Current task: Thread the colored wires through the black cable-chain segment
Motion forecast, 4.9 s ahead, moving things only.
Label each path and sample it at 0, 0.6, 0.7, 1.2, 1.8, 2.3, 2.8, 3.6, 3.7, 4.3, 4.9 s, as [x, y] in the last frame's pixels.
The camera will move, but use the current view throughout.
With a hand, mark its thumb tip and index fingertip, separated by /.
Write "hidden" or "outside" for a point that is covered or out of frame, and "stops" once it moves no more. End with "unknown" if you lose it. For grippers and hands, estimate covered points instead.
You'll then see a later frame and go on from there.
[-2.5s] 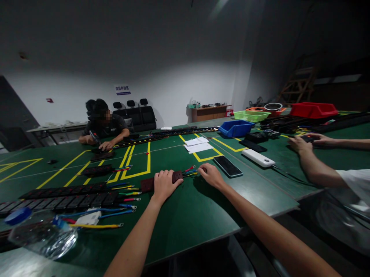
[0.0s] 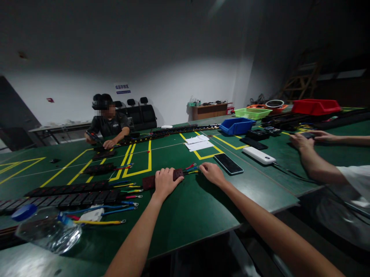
right hand: [200, 166]/[200, 171] [197, 169]/[194, 164] [197, 170]/[193, 163] [202, 169]/[200, 170] [203, 170]/[200, 171] [202, 170]/[198, 164] [202, 170]/[198, 165] [203, 170]/[199, 169] [203, 169]/[199, 168] [200, 170]/[194, 164] [202, 168]/[199, 170]

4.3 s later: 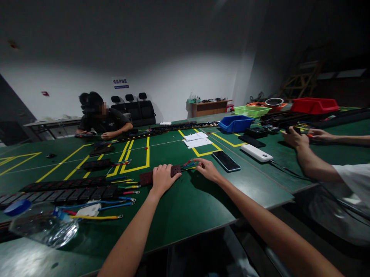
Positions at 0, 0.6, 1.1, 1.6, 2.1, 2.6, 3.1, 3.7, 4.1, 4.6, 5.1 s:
right hand: [197, 167]/[192, 161] [200, 165]/[197, 166] [198, 164]/[197, 165] [195, 166]/[193, 161] [198, 166]/[196, 162] [198, 165]/[197, 167] [198, 164]/[197, 165] [197, 164]/[197, 165] [194, 166]/[193, 160] [197, 165]/[195, 163] [198, 166]/[198, 168]

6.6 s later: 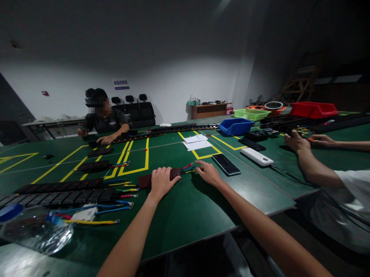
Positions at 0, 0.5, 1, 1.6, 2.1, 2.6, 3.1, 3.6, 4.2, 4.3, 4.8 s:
right hand: [197, 167]/[194, 164] [199, 168]/[198, 171] [198, 167]/[197, 169] [193, 171]/[191, 165] [197, 169]/[197, 171] [198, 169]/[199, 174] [198, 166]/[196, 168] [194, 169]/[190, 164] [199, 168]/[197, 169] stops

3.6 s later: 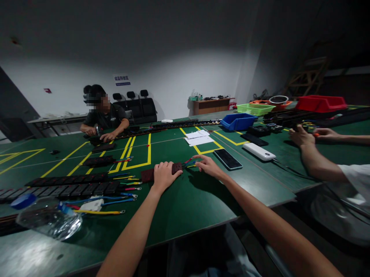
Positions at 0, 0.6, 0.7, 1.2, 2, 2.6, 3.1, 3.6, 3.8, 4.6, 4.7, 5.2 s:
right hand: [195, 164]/[192, 158] [200, 163]/[198, 163] [201, 164]/[199, 165] [200, 162]/[199, 164] [195, 164]/[193, 158] [199, 164]/[198, 166] [200, 163]/[201, 169] [198, 164]/[197, 160] [197, 163]/[195, 161] [196, 164]/[193, 157] [198, 163]/[195, 159] [199, 163]/[198, 164]

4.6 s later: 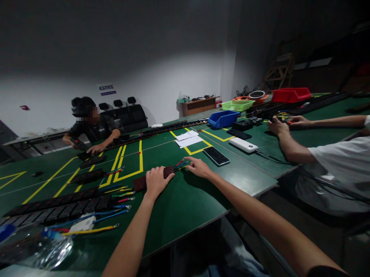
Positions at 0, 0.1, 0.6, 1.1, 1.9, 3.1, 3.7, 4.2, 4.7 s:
right hand: [187, 166]/[184, 159] [189, 165]/[187, 160] [190, 164]/[189, 166] [189, 164]/[187, 162] [191, 164]/[189, 164] [192, 166]/[191, 168] [189, 165]/[187, 164] [189, 165]/[185, 161] [191, 165]/[189, 165]

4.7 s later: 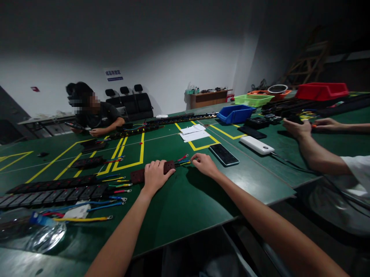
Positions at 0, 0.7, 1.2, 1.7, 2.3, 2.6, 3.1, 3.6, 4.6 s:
left hand: [175, 170]/[167, 164] [175, 188]/[176, 174] unknown
right hand: [194, 162]/[192, 162] [196, 162]/[194, 160] [195, 162]/[192, 161] [194, 156]/[192, 153] [190, 160]/[186, 157] [193, 159]/[189, 157] [194, 159]/[192, 157] [188, 161]/[191, 161] [192, 157]/[195, 160]

